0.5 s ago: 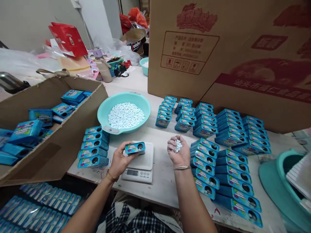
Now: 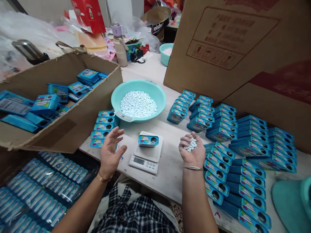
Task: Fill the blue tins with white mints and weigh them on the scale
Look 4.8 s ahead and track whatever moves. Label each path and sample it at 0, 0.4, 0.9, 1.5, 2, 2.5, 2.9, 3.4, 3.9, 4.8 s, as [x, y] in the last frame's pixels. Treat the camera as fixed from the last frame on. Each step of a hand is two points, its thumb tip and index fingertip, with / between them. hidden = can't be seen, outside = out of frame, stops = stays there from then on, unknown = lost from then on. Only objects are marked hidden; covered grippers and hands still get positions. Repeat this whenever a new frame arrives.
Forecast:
blue mint tin: [148, 140] [148, 140] [147, 141] [146, 141] [150, 140] [150, 141] [150, 140] [145, 143] [145, 143] [101, 158]
handful of white mints: [191, 144] [187, 142] [167, 114] [169, 121] [170, 125] [166, 136] [166, 134] [197, 142] [188, 142] [182, 152]
left hand: [126, 144]/[117, 128] [116, 147]/[113, 138] [142, 147]/[138, 130] [148, 145]/[142, 125] [155, 145]/[156, 132] [156, 146]/[155, 138] [155, 146]/[155, 137] [124, 147]/[122, 136] [130, 152]/[128, 138] [110, 159]/[80, 147]
right hand: [195, 134]/[194, 135] [191, 128]/[190, 133] [169, 97]/[165, 105] [162, 86]/[158, 90] [175, 114]/[173, 123] [173, 124]/[169, 134] [173, 124]/[169, 134] [202, 134]/[199, 141] [190, 138]/[189, 138] [181, 143]/[182, 147]

